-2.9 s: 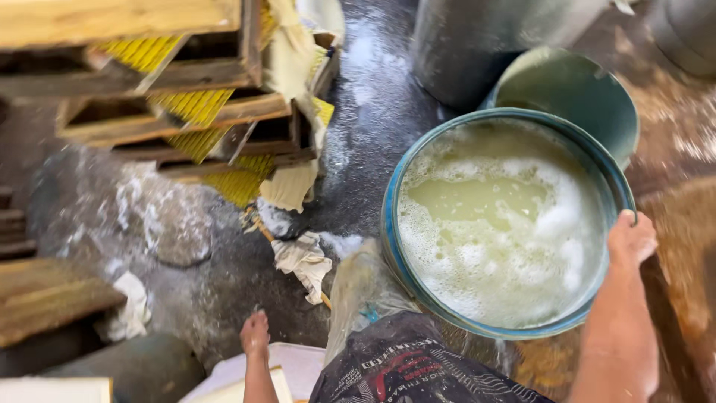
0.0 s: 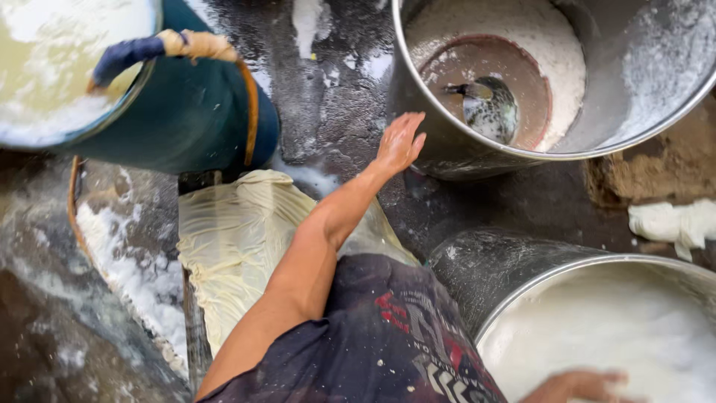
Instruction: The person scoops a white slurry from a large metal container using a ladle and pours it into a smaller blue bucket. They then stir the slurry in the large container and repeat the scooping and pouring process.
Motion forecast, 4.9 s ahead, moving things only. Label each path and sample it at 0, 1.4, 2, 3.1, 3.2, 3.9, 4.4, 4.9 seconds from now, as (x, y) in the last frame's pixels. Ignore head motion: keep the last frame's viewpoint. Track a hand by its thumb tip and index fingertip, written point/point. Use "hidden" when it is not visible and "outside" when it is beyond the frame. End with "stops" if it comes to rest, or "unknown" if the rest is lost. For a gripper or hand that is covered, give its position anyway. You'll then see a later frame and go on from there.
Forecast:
metal ladle with black handle: (487, 107) (494, 130) (537, 109) (498, 109) (489, 109) (558, 106) (694, 305) outside
left hand: (425, 135)/(423, 112) (433, 112)/(428, 98) (439, 105)/(438, 92) stops

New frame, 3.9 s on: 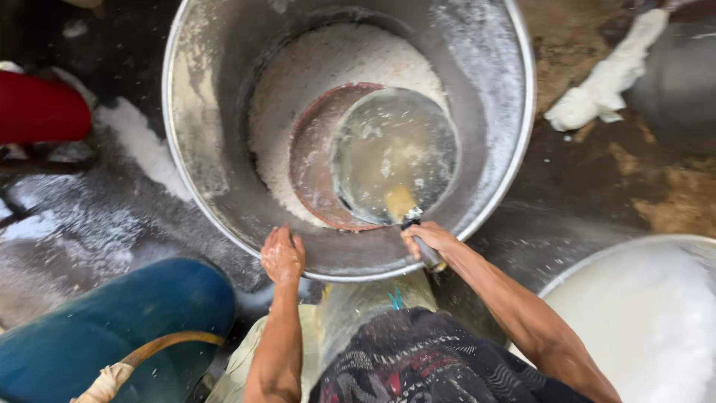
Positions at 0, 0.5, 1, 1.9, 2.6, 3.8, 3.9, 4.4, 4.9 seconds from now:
metal ladle with black handle: (396, 163) (610, 281) (610, 144) (385, 157) (388, 150) (447, 84) (426, 84) (388, 146) (344, 164)
right hand: (403, 232)/(406, 239) (564, 336)/(545, 334) (522, 208)/(515, 210) (393, 195)/(394, 198) (393, 224)/(391, 230) (454, 154)/(456, 156) (448, 133)/(453, 132) (403, 179)/(406, 185) (350, 211)/(352, 217)

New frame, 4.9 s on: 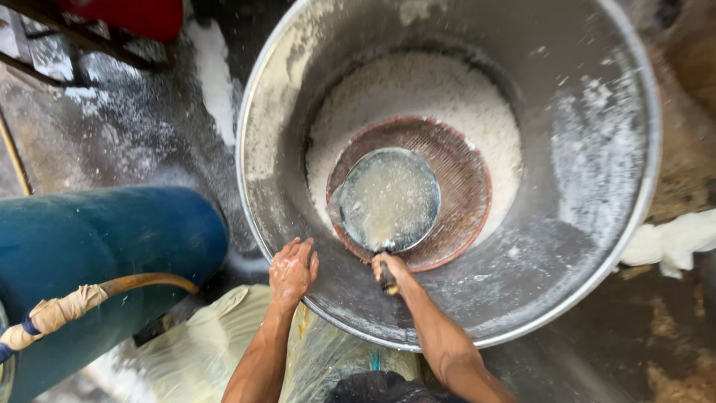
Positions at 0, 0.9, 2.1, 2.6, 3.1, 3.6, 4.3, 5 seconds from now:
metal ladle with black handle: (387, 204) outside (434, 195) (384, 193) (520, 273) outside (499, 180) (420, 201)
left hand: (314, 256)/(310, 240) (322, 240)/(317, 231) (315, 260)/(311, 244) (318, 246)/(314, 233) (321, 235)/(319, 223) (325, 234)/(318, 220) (340, 219)/(316, 215) (340, 212)/(332, 208)
right hand: (371, 250)/(370, 257) outside (435, 230)/(435, 235) (372, 244)/(370, 249) (471, 334)/(465, 338) outside (490, 239)/(495, 239) (416, 239)/(416, 244)

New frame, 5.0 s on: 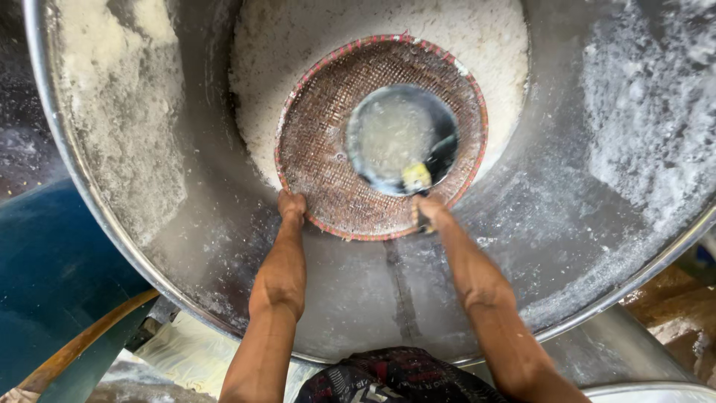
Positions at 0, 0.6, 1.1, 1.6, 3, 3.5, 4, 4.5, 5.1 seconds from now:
metal ladle with black handle: (403, 143) (420, 172) (630, 345) outside outside outside outside (619, 359) (537, 317)
round red mesh strainer: (381, 138) (387, 139) (426, 124) (450, 94) (395, 195) stops
left hand: (302, 184)/(291, 177) (324, 181)/(316, 171) (409, 158)/(385, 143) (416, 124)/(404, 121) (373, 314)/(365, 270) (322, 364)/(314, 359) (366, 395)/(359, 381) outside outside
right hand: (404, 193)/(406, 200) (399, 254)/(390, 254) (547, 365)/(527, 355) outside/(551, 387) (645, 388)/(670, 363) outside outside (593, 380)/(598, 372) (541, 338)/(558, 317)

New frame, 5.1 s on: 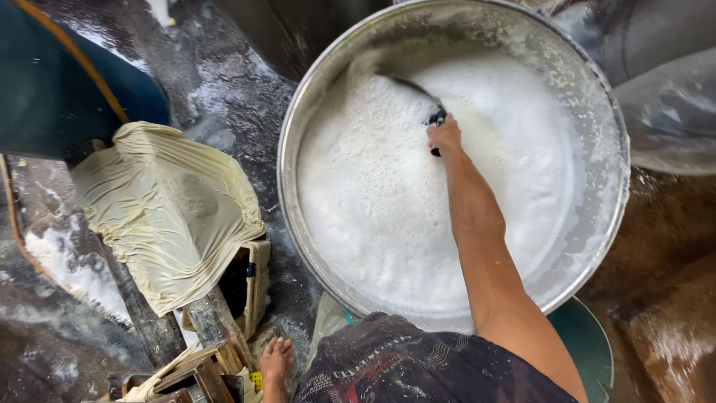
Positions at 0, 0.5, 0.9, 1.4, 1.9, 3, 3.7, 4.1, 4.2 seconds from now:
metal ladle with black handle: (416, 98) (406, 142) (467, 184) (514, 202) (470, 111) (466, 169) (477, 178) (409, 108) (389, 102)
left hand: (281, 329)/(279, 327) (287, 299)/(283, 294) (287, 288)/(284, 281) (294, 329)/(294, 325) (309, 330)/(307, 324) (318, 264)/(296, 246) (320, 260)/(306, 242) (318, 262)/(298, 250) (319, 261)/(298, 250)
right hand: (429, 130)/(446, 114) (420, 165)/(437, 136) (479, 209)/(513, 186) (504, 247)/(517, 242) (463, 155)/(467, 156) (483, 193)/(507, 163) (480, 222)/(490, 213) (428, 148)/(437, 135) (415, 132)/(424, 115)

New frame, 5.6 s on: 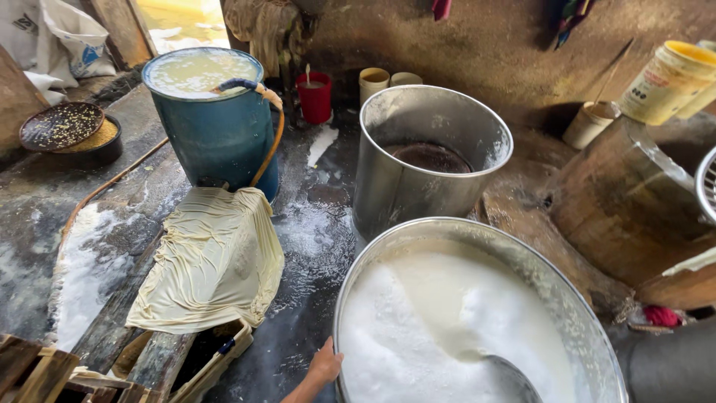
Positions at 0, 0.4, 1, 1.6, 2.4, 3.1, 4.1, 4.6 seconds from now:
metal ladle with black handle: hidden (499, 334) (430, 283) (470, 359) (488, 347) (421, 290) outside (487, 337)
left hand: (343, 352)/(330, 332) (333, 357)/(322, 339) (324, 360)/(314, 342) (339, 355)/(334, 336) (331, 366)/(324, 351) (317, 373)/(311, 353) (336, 368)/(329, 349) (325, 371)/(320, 350)

